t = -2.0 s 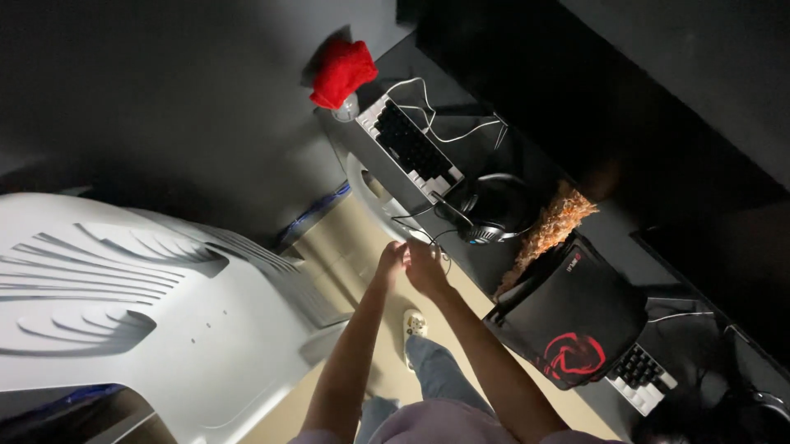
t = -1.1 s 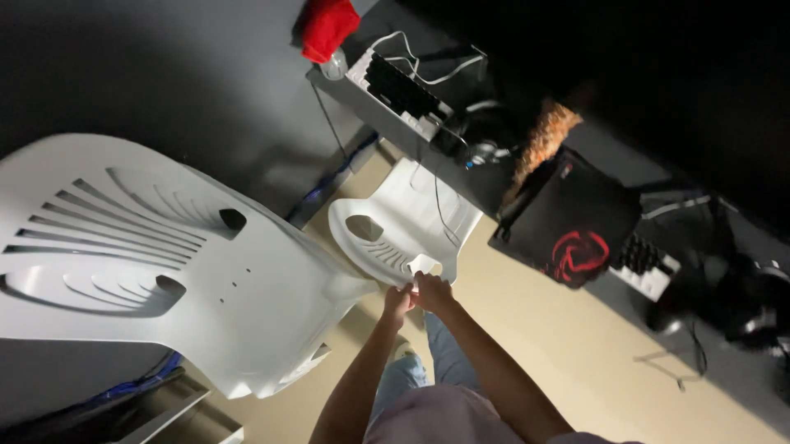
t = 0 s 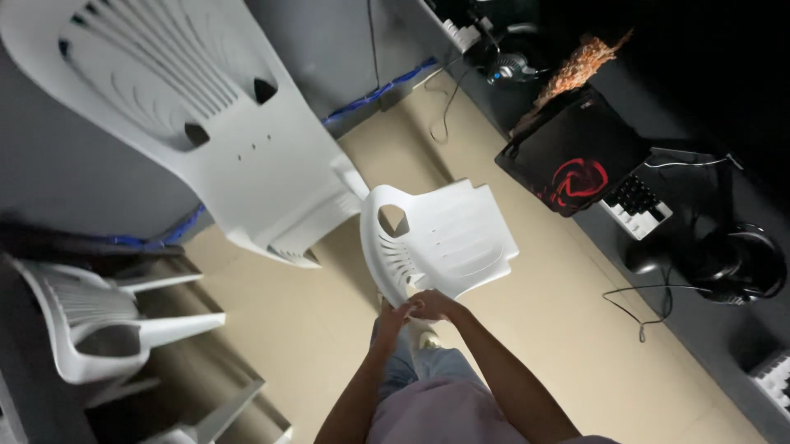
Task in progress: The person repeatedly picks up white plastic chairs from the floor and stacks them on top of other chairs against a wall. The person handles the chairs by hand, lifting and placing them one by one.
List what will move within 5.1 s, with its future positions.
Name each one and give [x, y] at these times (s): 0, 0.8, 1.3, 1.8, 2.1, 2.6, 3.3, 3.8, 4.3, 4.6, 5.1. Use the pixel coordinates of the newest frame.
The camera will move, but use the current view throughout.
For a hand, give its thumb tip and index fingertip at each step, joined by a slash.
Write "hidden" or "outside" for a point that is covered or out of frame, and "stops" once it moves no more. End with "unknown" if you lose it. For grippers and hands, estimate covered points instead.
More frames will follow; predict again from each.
white plastic chair: [434, 242] [422, 310] [424, 322] [430, 339] [444, 350] [450, 342] [421, 378] [408, 358] [356, 279] [331, 231] [296, 207]
left hand: [410, 302]/[407, 294] [371, 351]/[360, 335] [376, 357]/[374, 351] [365, 366]/[369, 360] [386, 375]/[385, 365] [385, 311]/[373, 299] [322, 389]/[305, 349] [325, 333]/[332, 314] [267, 243]/[268, 222] [234, 175]/[254, 164] [150, 134]/[183, 135]
right hand: [410, 318]/[412, 304] [381, 283]/[388, 269] [371, 265]/[371, 265] [392, 309]/[390, 293] [435, 321]/[436, 305] [499, 315]/[503, 301] [433, 288]/[436, 299] [426, 300]/[412, 305] [355, 183]/[360, 211] [317, 107]/[332, 144] [249, 28]/[282, 93]

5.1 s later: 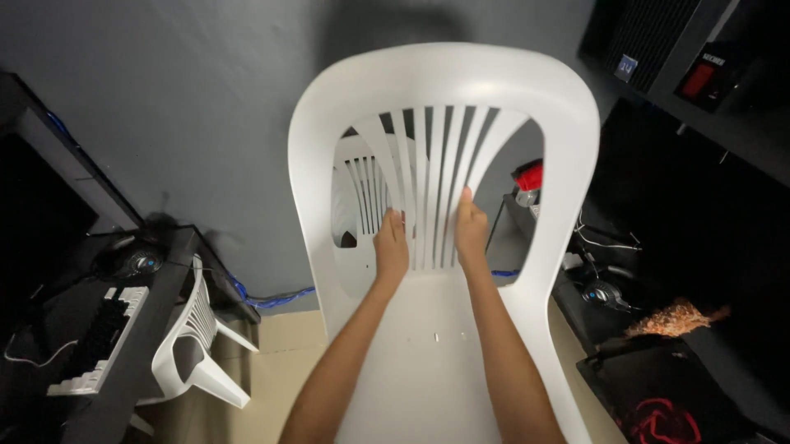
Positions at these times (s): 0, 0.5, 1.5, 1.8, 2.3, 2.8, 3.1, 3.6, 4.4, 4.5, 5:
white plastic chair: [436, 286] [399, 206] [366, 146] [367, 153] [373, 181] [378, 197] [374, 209] [373, 213] [372, 211] [371, 212] [364, 217]
left hand: [396, 214]/[402, 222] [360, 124]/[370, 136] [336, 98]/[343, 108] [338, 117]/[342, 124] [348, 155]/[353, 161] [355, 174]/[360, 184] [352, 194]/[356, 199] [352, 196]/[356, 207] [354, 211]/[351, 210] [355, 219]/[352, 216] [315, 274]/[314, 270]
right hand: [467, 192]/[462, 224] [431, 98]/[425, 139] [381, 81]/[378, 107] [378, 98]/[378, 123] [385, 141]/[380, 158] [390, 162]/[387, 176] [386, 185]/[383, 194] [387, 189]/[384, 197] [384, 198]/[390, 209] [382, 209]/[390, 217] [323, 280]/[319, 275]

